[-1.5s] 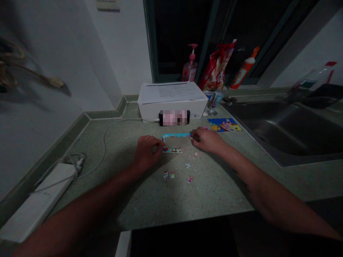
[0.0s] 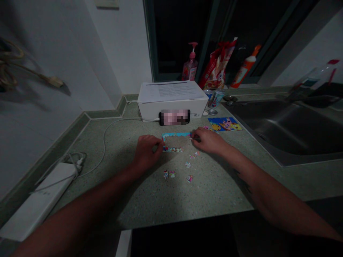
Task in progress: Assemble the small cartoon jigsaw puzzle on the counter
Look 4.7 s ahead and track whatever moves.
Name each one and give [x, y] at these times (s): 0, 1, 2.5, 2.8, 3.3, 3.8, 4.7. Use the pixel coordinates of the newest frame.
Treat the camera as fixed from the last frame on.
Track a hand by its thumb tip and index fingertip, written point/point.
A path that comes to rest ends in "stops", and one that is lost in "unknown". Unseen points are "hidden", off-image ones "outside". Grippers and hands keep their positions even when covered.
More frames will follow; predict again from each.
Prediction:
left hand: [162, 143]/[164, 148] [162, 142]/[163, 148] [154, 140]/[156, 143] [152, 141]/[155, 142] [153, 145]/[158, 146] [157, 149]/[161, 150] [162, 153]/[167, 153]
right hand: [194, 140]/[192, 139] [194, 139]/[192, 139] [232, 112]/[229, 112] [236, 112]/[233, 113] [205, 128]/[202, 129] [201, 131]/[198, 132] [200, 132]/[197, 133]

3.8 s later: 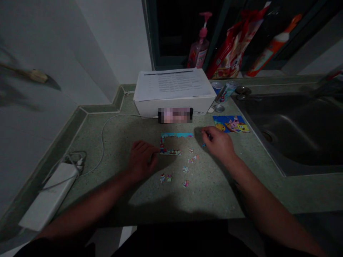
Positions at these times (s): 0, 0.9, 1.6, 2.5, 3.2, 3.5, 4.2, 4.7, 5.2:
pink jigsaw piece: [186, 183] [186, 183] [186, 183] hidden [180, 172] stops
left hand: [155, 152]/[159, 154] [159, 158]/[164, 158] [161, 157]/[167, 156] [182, 187]/[187, 189] [179, 174]/[180, 175] [179, 171]/[180, 172] [161, 152]/[165, 152] stops
right hand: [203, 133]/[200, 132] [202, 133]/[198, 133] [200, 136]/[196, 134] [191, 141]/[187, 141] [205, 130]/[200, 128] [203, 131]/[199, 129] [197, 137]/[191, 135] [196, 139]/[191, 137] [195, 140]/[190, 139]

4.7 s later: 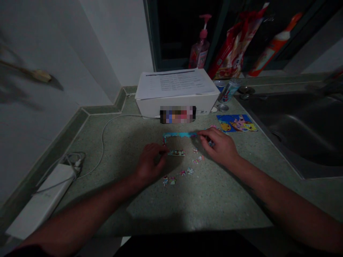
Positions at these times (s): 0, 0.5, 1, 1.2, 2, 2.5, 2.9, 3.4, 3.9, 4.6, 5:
white, red and teal jigsaw piece: [165, 181] [165, 181] [165, 181] [166, 179] [169, 171] [173, 166] [173, 165] [174, 165] [175, 164] [175, 164] hidden
white and pink jigsaw piece: [200, 159] [200, 159] [200, 159] [200, 159] [200, 159] [200, 159] [200, 155] [199, 152] [199, 150] [201, 153] [202, 153]
left hand: [165, 153]/[169, 153] [165, 154]/[169, 154] [168, 172]/[168, 171] [168, 184]/[167, 180] [169, 173]/[171, 173] [173, 168]/[177, 166] [174, 169]/[177, 167] [171, 168]/[174, 167] [174, 169]/[176, 167] stops
right hand: [201, 137]/[195, 136] [200, 139]/[194, 138] [203, 136]/[197, 135] [207, 133]/[201, 131] [205, 138]/[202, 140] [207, 155]/[205, 156] [207, 157]/[206, 157] [205, 150]/[202, 151] [201, 149]/[198, 151] [203, 157]/[202, 154] [207, 155]/[203, 154]

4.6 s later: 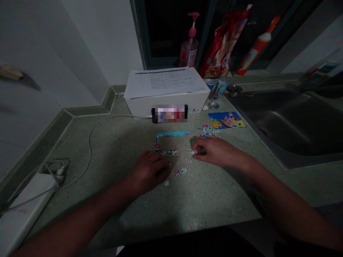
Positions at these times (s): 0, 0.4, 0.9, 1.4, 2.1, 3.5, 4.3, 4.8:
white and pink jigsaw piece: [194, 152] [194, 152] [195, 148] [190, 139] [189, 140] [188, 140] [190, 142] [189, 145]
left hand: [167, 169]/[168, 167] [168, 169]/[170, 167] [168, 168]/[170, 167] [167, 169]/[169, 167] [167, 168]/[170, 167] [167, 166]/[169, 167] [164, 162]/[168, 162] [164, 163]/[168, 163]
right hand: [196, 155]/[195, 153] [200, 153]/[196, 153] [199, 148]/[196, 149] [192, 140]/[190, 140] [192, 140]/[190, 139] [192, 142]/[189, 141] [192, 142]/[188, 141] [192, 145]/[190, 146]

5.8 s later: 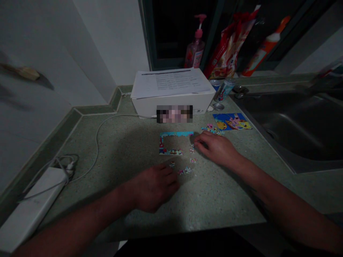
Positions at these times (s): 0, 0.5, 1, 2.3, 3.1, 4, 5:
left hand: [170, 191]/[173, 193] [173, 175]/[178, 176] [146, 133]/[151, 131] [149, 133]/[155, 131] stops
right hand: [197, 142]/[194, 144] [210, 130]/[206, 131] [219, 122]/[213, 121] [217, 128]/[208, 124] [215, 132]/[206, 128] [213, 132]/[206, 128] [219, 130]/[209, 118]

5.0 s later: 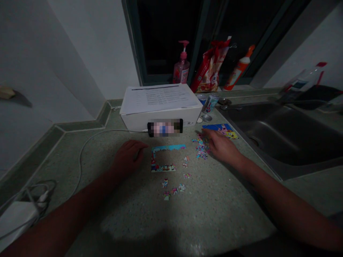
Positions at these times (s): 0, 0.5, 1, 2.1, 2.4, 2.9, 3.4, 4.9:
right hand: [210, 141]/[199, 130] [209, 142]/[199, 129] [210, 145]/[196, 134] [210, 144]/[196, 136] [207, 146]/[196, 142] [207, 155]/[204, 158] [210, 159]/[204, 161] [217, 153]/[213, 155]

